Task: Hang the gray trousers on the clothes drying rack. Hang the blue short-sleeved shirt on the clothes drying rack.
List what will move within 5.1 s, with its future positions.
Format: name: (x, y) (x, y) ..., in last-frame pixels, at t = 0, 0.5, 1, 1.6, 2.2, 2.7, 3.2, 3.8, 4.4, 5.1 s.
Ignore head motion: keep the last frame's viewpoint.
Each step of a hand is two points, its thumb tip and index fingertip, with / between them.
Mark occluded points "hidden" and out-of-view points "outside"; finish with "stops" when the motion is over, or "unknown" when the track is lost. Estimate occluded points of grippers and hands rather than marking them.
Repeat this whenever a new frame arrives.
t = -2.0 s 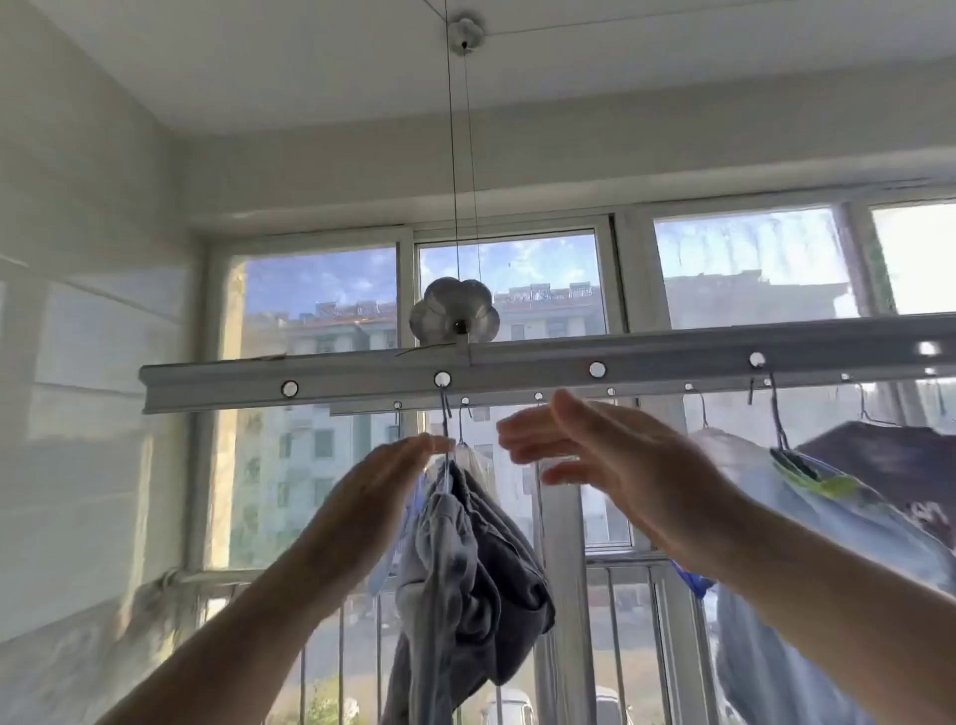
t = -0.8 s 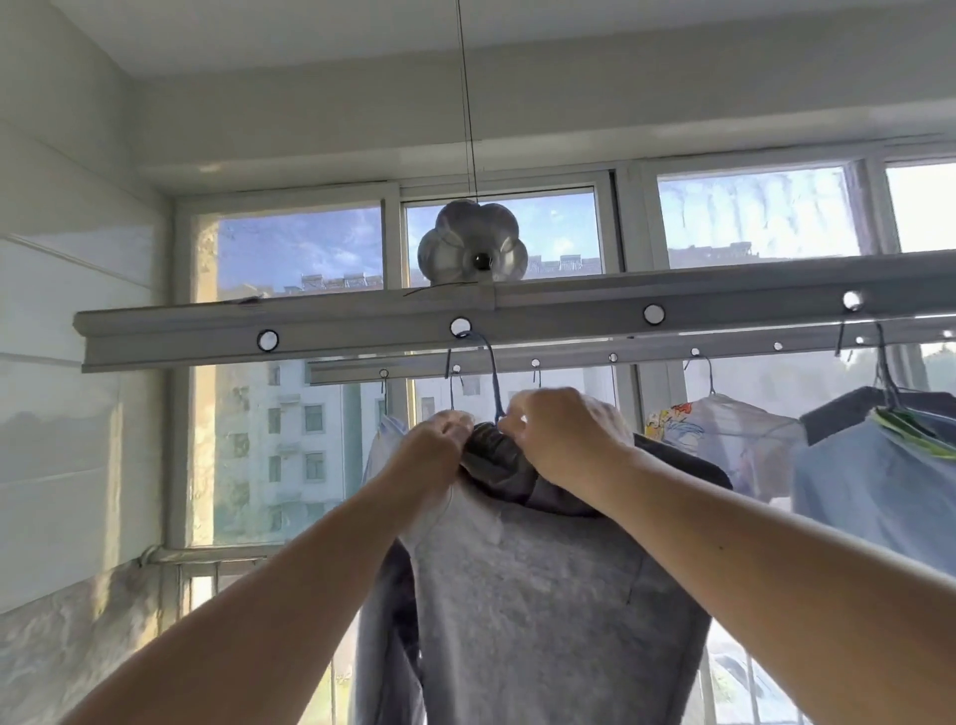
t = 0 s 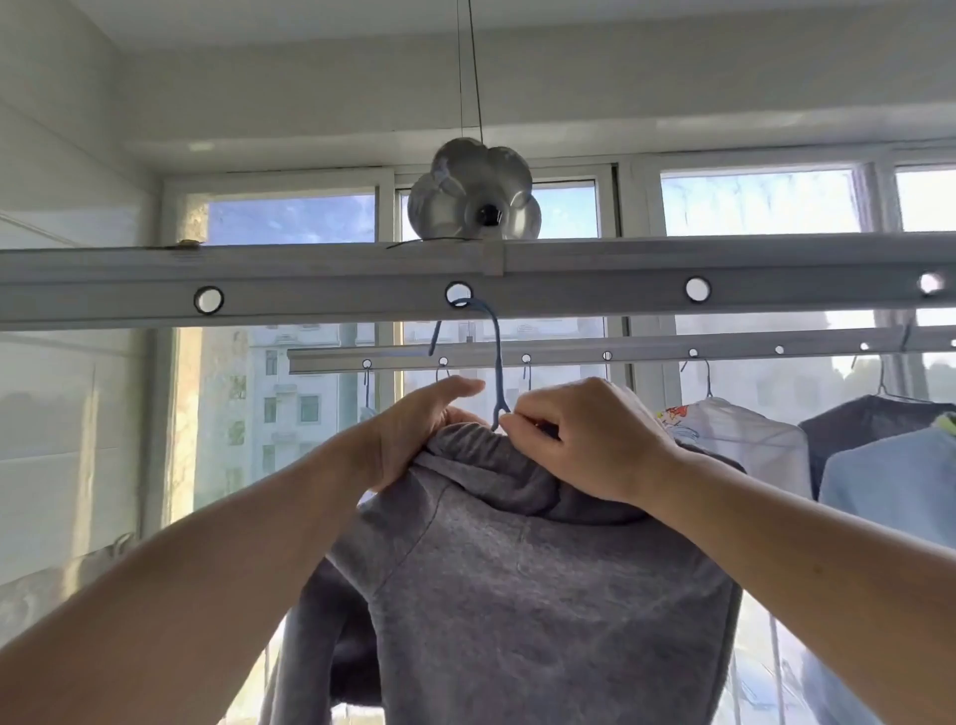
gray trousers on a hanger: (523, 590) (556, 619) (574, 642) (588, 668) (580, 701) (529, 701) (499, 707) (553, 524) stops
blue T-shirt with green collar on a hanger: (892, 508) (892, 508) (892, 508) (892, 508) (892, 508) (892, 508) (892, 508) (892, 508) (927, 667) outside
left hand: (491, 390)/(495, 443) (443, 409)/(445, 423) (412, 443)/(414, 448) (414, 514)/(383, 483) (413, 605)/(358, 540) (416, 465)/(415, 418) (455, 509)/(474, 451) (721, 575)/(726, 463) (900, 502)/(868, 417) (841, 393)/(868, 392)
right hand: (500, 412)/(558, 441) (525, 401)/(575, 440) (519, 393)/(564, 425) (541, 395)/(587, 428) (519, 402)/(556, 430) (508, 421)/(523, 447) (556, 481)/(517, 443) (805, 476)/(772, 436) (951, 478)/(921, 449) (936, 394)/(949, 414)

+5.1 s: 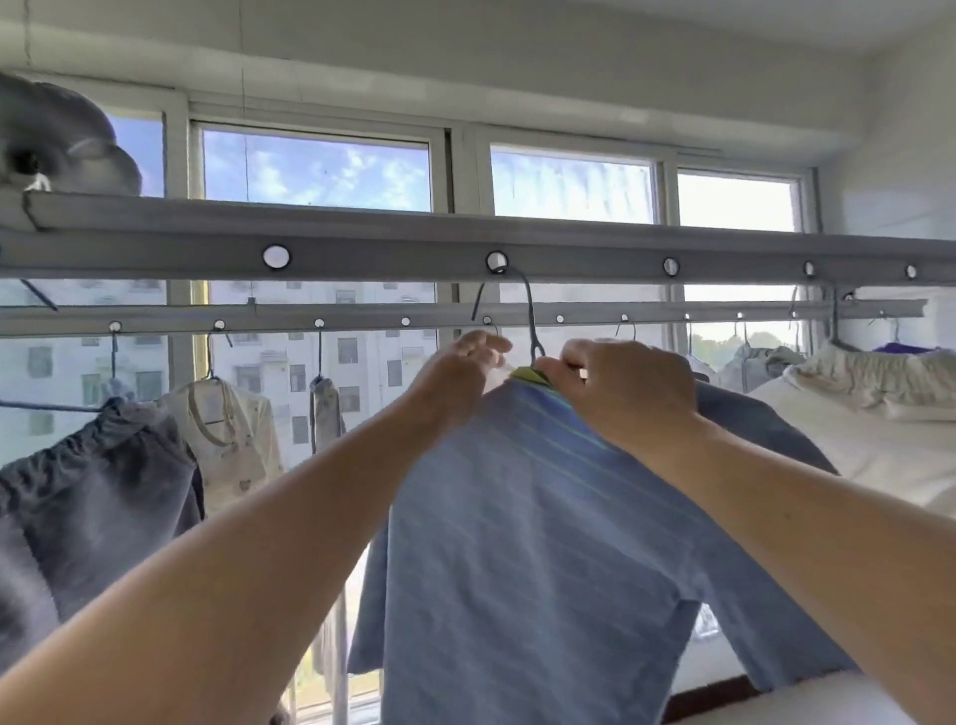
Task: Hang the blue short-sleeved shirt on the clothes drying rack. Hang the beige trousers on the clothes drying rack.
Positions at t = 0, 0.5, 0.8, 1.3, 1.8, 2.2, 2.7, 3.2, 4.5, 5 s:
blue T-shirt with green collar on a hanger: (560, 546) (577, 529) (568, 541) (546, 542) (561, 563) (535, 547) (460, 520) (305, 534) (317, 553) (317, 553)
left hand: (486, 349)/(513, 349) (556, 362)/(535, 399) (510, 348)/(494, 386) (468, 401)/(438, 387) (468, 414)/(488, 384) (470, 416)/(489, 353) (442, 381)/(422, 286) (309, 404)/(274, 303) (512, 315)/(519, 284) (707, 368)/(713, 343)
right hand: (533, 348)/(560, 367) (572, 345)/(636, 373) (571, 349)/(637, 375) (549, 351)/(582, 374) (559, 369)/(552, 379) (559, 355)/(547, 368) (499, 334)/(488, 329) (363, 338)/(350, 345) (516, 350)/(533, 402) (778, 383)/(780, 386)

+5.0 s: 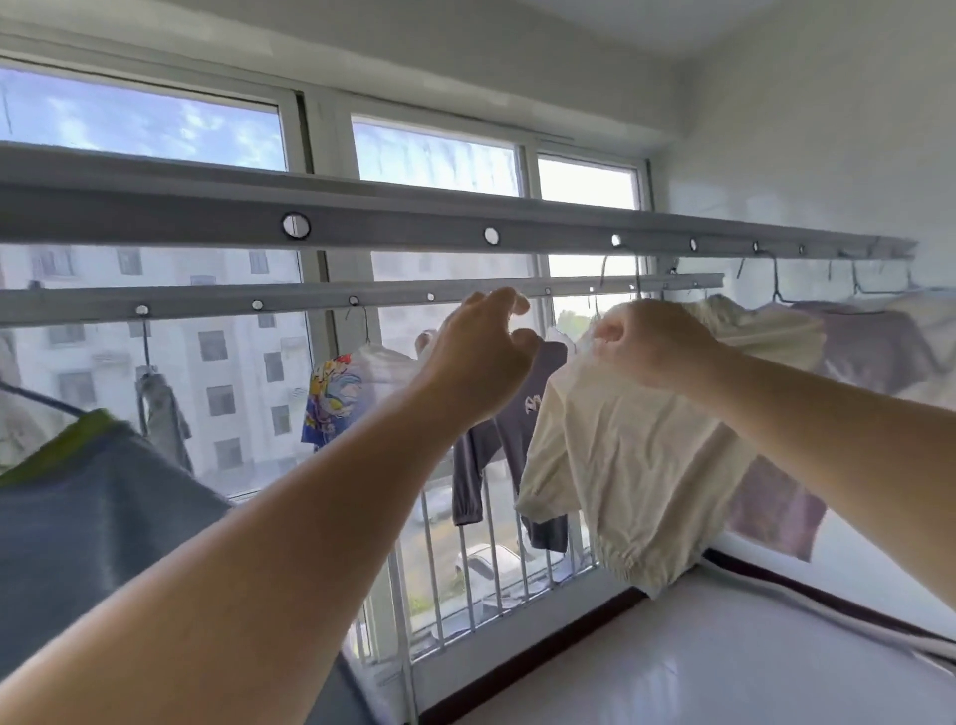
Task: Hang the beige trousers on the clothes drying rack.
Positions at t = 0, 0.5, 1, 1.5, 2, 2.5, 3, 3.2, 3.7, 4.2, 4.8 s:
beige cartoon-print trousers on a hanger: (657, 441) (636, 426) (605, 432) (619, 426) (641, 413) (619, 406) (631, 413) (636, 412) (674, 388) (658, 361) (544, 424)
left hand: (524, 326)/(531, 303) (552, 349)/(570, 333) (543, 350)/(566, 331) (610, 316)/(616, 322) (647, 306)/(659, 336) (610, 291)/(573, 305) (588, 322)/(592, 299) (584, 326)/(588, 309) (596, 318)/(588, 321) (586, 281)/(574, 293) (452, 335)/(451, 322)
right hand: (591, 338)/(595, 341) (629, 310)/(649, 307) (598, 298)/(621, 297) (610, 302)/(623, 316) (640, 291)/(659, 315) (630, 299)/(651, 315) (612, 299)/(622, 323) (622, 282)/(626, 310) (651, 249)/(645, 277) (651, 204)/(640, 235) (507, 292)/(507, 310)

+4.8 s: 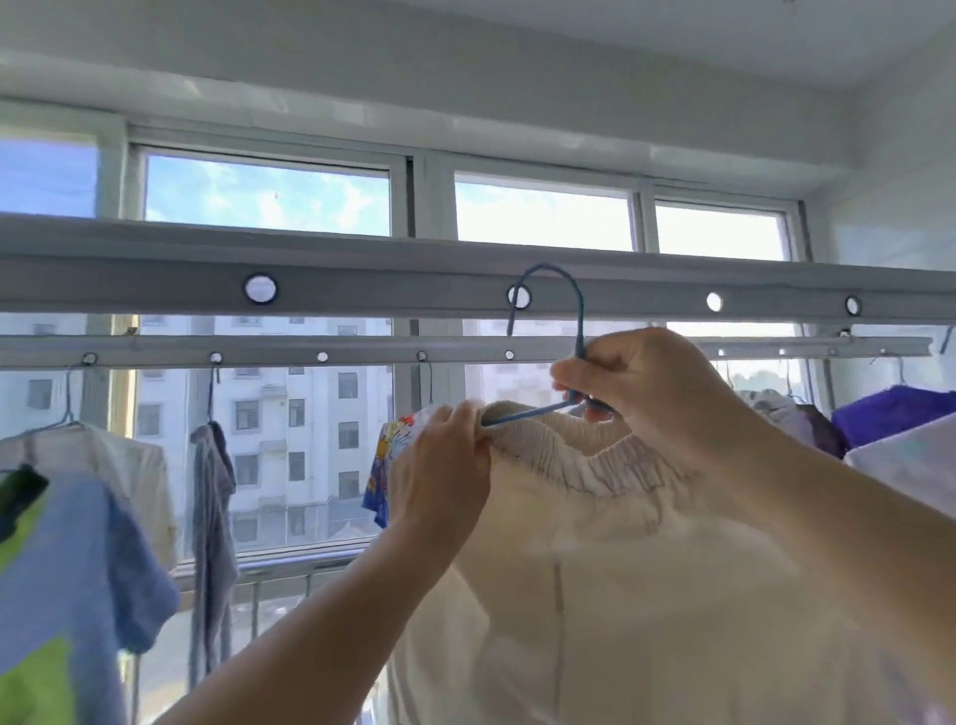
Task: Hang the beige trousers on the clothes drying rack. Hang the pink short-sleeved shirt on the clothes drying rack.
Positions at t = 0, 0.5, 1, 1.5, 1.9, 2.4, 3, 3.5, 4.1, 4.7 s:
beige cartoon-print trousers on a hanger: (612, 583) (394, 585) (361, 562) (385, 599) (369, 656) (300, 604) hidden hidden hidden hidden
pink T-shirt on a hanger: (911, 478) (911, 478) (911, 478) (911, 478) (911, 478) (911, 478) (911, 478) outside outside outside
left hand: (478, 418)/(482, 397) (315, 436)/(264, 363) (316, 430)/(258, 334) (301, 462)/(297, 404) (343, 414)/(349, 338) (609, 367)/(601, 333) (892, 428)/(875, 419) outside outside (929, 400)/(904, 440)
right hand: (553, 361)/(554, 388) (302, 333)/(325, 372) (294, 316)/(321, 355) (295, 369)/(315, 394) (354, 311)/(336, 344) (607, 352)/(585, 373) (917, 409)/(911, 400) outside outside outside

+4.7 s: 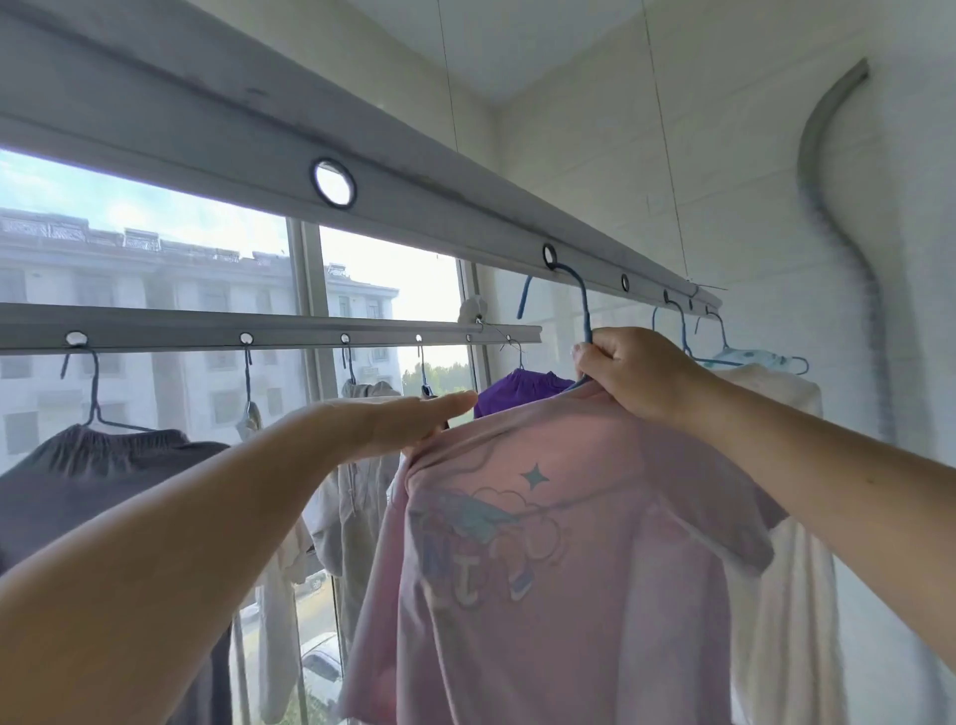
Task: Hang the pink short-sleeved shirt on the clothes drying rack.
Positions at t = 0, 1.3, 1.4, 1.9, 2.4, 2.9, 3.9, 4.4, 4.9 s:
pink T-shirt on a hanger: (560, 561) (626, 605) (637, 613) (661, 644) (581, 713) outside (725, 636) (711, 595) (676, 564)
left hand: (475, 394)/(464, 448) (532, 407)/(528, 413) (528, 395)/(540, 413) (551, 385)/(571, 388) (420, 407)/(428, 454) (355, 443)/(380, 442) (510, 433)/(514, 395) (557, 415)/(543, 344) (576, 377)/(561, 291)
right hand: (573, 340)/(586, 379) (589, 329)/(586, 368) (591, 330)/(584, 363) (584, 365)/(599, 400) (600, 399)/(577, 397) (602, 389)/(580, 393) (619, 363)/(612, 381) (617, 336)/(604, 349) (647, 310)/(631, 322)

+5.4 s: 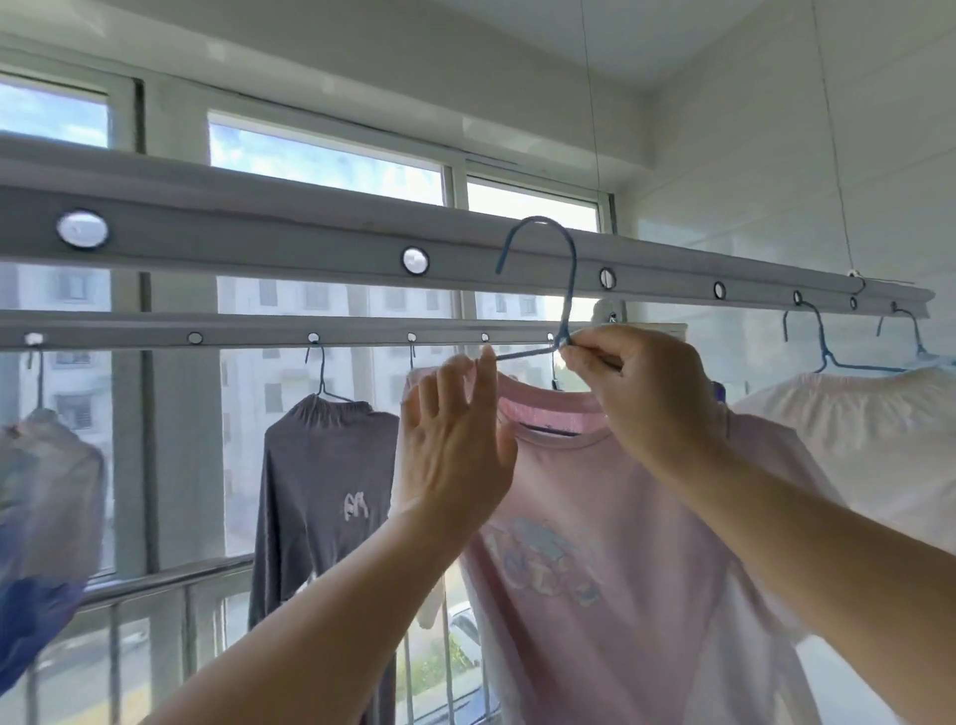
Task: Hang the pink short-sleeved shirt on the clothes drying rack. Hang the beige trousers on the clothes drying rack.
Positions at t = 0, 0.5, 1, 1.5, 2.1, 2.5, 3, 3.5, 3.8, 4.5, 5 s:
pink T-shirt on a hanger: (605, 561) (194, 645) outside outside outside outside outside hidden hidden hidden hidden
plain light beige trousers on a hanger: (866, 478) (866, 478) (866, 478) (866, 478) (866, 478) (866, 478) (866, 478) (866, 478) (866, 478) (793, 428) (804, 411)
left hand: (504, 426)/(483, 349) (244, 448)/(169, 351) outside outside outside outside/(51, 334) (418, 469)/(422, 472) (669, 479)/(663, 481) (763, 452)/(758, 442) (737, 418)/(733, 402) (769, 381)/(769, 358)
right hand: (563, 344)/(557, 349) (249, 368)/(253, 370) outside outside outside outside (417, 515)/(419, 515) (693, 495)/(684, 498) (816, 412)/(816, 403) (791, 345)/(793, 357) (851, 316)/(848, 328)

